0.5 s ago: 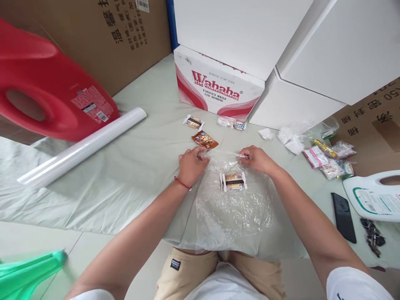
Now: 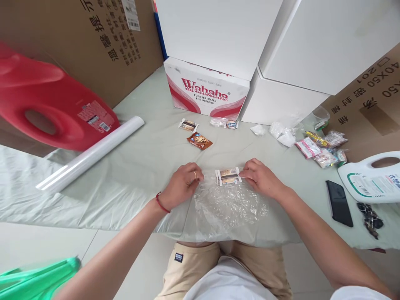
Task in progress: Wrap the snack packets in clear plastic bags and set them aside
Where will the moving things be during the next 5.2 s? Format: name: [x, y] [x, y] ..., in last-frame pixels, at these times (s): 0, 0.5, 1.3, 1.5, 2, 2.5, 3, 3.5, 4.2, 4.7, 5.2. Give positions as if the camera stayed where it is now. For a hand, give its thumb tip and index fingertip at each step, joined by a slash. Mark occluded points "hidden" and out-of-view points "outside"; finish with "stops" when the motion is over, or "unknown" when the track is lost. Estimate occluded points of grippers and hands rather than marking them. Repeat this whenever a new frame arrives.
white snack packet with dark stripe: [228, 177] [228, 177] [233, 175] [230, 175] [227, 175] [228, 177] [228, 177] [230, 177] [231, 178] [219, 185] [225, 180]
clear plastic sheet: [229, 200] [230, 200] [231, 191] [225, 184] [226, 179] [219, 179] [219, 179] [230, 177] [232, 176] [219, 185] [221, 182]
left hand: [196, 180]/[202, 183] [187, 205]/[197, 208] [221, 184]/[233, 185] [221, 181]/[229, 182] [225, 191]/[225, 183] [198, 177]/[194, 175] [191, 173]/[189, 184] [224, 185]/[230, 179] [228, 186]/[235, 179] [213, 190]/[219, 182] [201, 191]/[201, 190]
right hand: [245, 175]/[238, 177] [262, 205]/[255, 199] [248, 168]/[243, 171] [232, 160]/[229, 163] [229, 165]/[228, 168] [234, 162]/[230, 161] [238, 160]/[235, 158] [246, 165]/[245, 161] [252, 168]/[254, 170] [222, 174]/[221, 177] [216, 206]/[211, 187]

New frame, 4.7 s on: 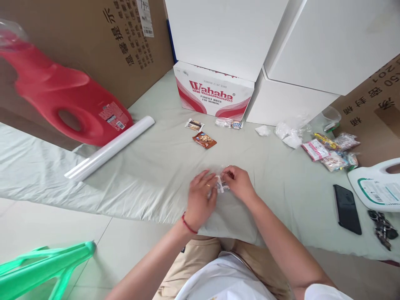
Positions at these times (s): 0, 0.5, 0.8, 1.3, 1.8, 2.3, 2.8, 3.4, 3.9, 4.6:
white snack packet with dark stripe: [220, 182] [226, 178] [224, 179] [234, 181] [227, 181] [230, 181] [231, 186] [243, 203] [245, 201] [320, 157]
clear plastic sheet: [220, 182] [222, 180] [219, 181] [230, 176] [228, 180] [230, 180] [231, 186] [243, 203] [245, 201] [320, 157]
left hand: [214, 186]/[220, 180] [204, 187]/[203, 187] [205, 185]/[203, 190] [229, 178]/[236, 179] [217, 172]/[214, 159] [231, 190]/[229, 175] [225, 192]/[230, 178] [238, 215]/[237, 199] [247, 214]/[237, 198] [221, 214]/[214, 199]
right hand: [223, 172]/[222, 175] [217, 202]/[212, 183] [228, 187]/[222, 180] [230, 188]/[236, 165] [231, 195]/[226, 178] [234, 203]/[234, 183] [233, 189]/[228, 176] [245, 210]/[243, 201] [256, 220]/[246, 203] [316, 163]/[322, 169]

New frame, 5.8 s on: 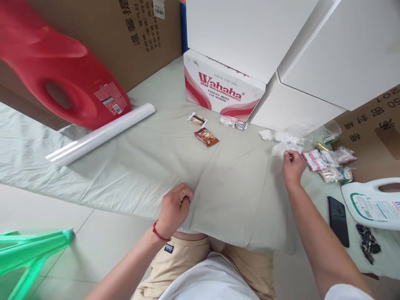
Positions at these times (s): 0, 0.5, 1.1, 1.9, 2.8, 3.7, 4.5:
clear plastic sheet: [283, 148] [237, 156] [242, 158] [245, 152] [250, 155] [257, 160] [237, 156]
left hand: [184, 199]/[191, 203] [243, 156]/[239, 160] [243, 165]/[237, 165] [241, 162]/[233, 161] [235, 164]/[231, 162] [239, 164]/[240, 161] [227, 153]/[223, 153]
right hand: [285, 153]/[283, 153] [240, 172]/[239, 172] [248, 166]/[246, 167] [250, 169]/[247, 170] [266, 164]/[264, 168] [266, 163]/[265, 168] [244, 174]/[243, 166]

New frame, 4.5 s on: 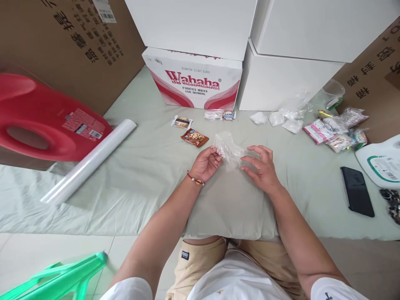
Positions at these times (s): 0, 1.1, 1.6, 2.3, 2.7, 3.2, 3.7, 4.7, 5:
clear plastic sheet: [229, 150] [247, 145] [248, 142] [243, 139] [244, 143] [244, 143] [240, 151] [239, 146] [248, 144]
left hand: [218, 149]/[215, 150] [242, 168]/[241, 160] [245, 172]/[244, 160] [238, 159]/[235, 161] [241, 163]/[238, 165] [230, 151]/[227, 156] [235, 167]/[229, 145] [215, 140]/[219, 150] [223, 148]/[221, 153]
right hand: [242, 167]/[239, 158] [253, 157]/[251, 161] [257, 157]/[256, 159] [250, 159]/[252, 156] [239, 166]/[238, 162] [247, 159]/[246, 162] [248, 163]/[248, 166] [259, 151]/[263, 149] [276, 148]/[278, 147]

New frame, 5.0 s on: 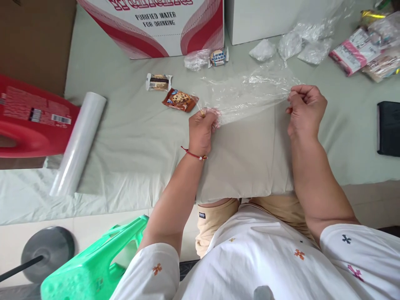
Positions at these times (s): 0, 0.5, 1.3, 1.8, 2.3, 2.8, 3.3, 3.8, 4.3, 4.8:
clear plastic sheet: [249, 93] [251, 107] [243, 105] [240, 106] [238, 119] [249, 139] [242, 141] [238, 142] [237, 134] [230, 142]
blue and white cookie packet: [219, 58] [219, 58] [219, 58] [219, 58] [219, 58] [219, 58] [219, 58] [219, 58] [219, 58] [227, 65]
left hand: [216, 106]/[215, 114] [211, 106]/[209, 110] [234, 120]/[226, 111] [214, 112]/[215, 112] [190, 113]/[187, 108] [267, 105]/[260, 88] [204, 110]/[206, 120] [217, 126]/[218, 117] [217, 122]/[210, 107] [213, 119]/[209, 107]
right hand: [289, 94]/[292, 91] [295, 93]/[294, 94] [225, 118]/[213, 111] [278, 112]/[283, 108] [280, 159]/[272, 158] [275, 179]/[262, 181] [298, 176]/[285, 175] [260, 132]/[251, 115] [259, 86]/[256, 85] [216, 73]/[226, 63]

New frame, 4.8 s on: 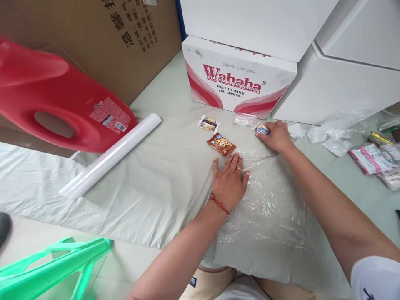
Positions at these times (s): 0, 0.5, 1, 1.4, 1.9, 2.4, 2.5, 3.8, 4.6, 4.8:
clear plastic sheet: [262, 200] [262, 200] [262, 200] [262, 200] [262, 200] [262, 200] [262, 200] [253, 177] [250, 178] [252, 174]
blue and white cookie packet: [263, 129] [268, 181] [259, 186] [259, 186] [259, 186] [259, 186] [259, 186] [259, 186] [259, 188] [263, 188]
white snack packet with dark stripe: [209, 124] [209, 124] [209, 124] [206, 122] [268, 170] [262, 184] [263, 183] [263, 183] [262, 185] [267, 184]
left hand: [247, 173]/[243, 158] [241, 170]/[243, 157] [241, 170]/[241, 156] [241, 170]/[241, 158] [241, 169]/[240, 156] [240, 169]/[240, 157] [238, 170]/[240, 158] [226, 165]/[222, 154] [222, 164]/[222, 164] [222, 163]/[221, 164]
right hand: [254, 132]/[263, 127] [266, 191]/[264, 171] [247, 149]/[244, 145] [205, 127]/[209, 118] [271, 181]/[263, 160] [273, 196]/[270, 175] [277, 210]/[272, 192] [286, 198]/[291, 159] [268, 190]/[265, 189] [270, 175]/[267, 177]

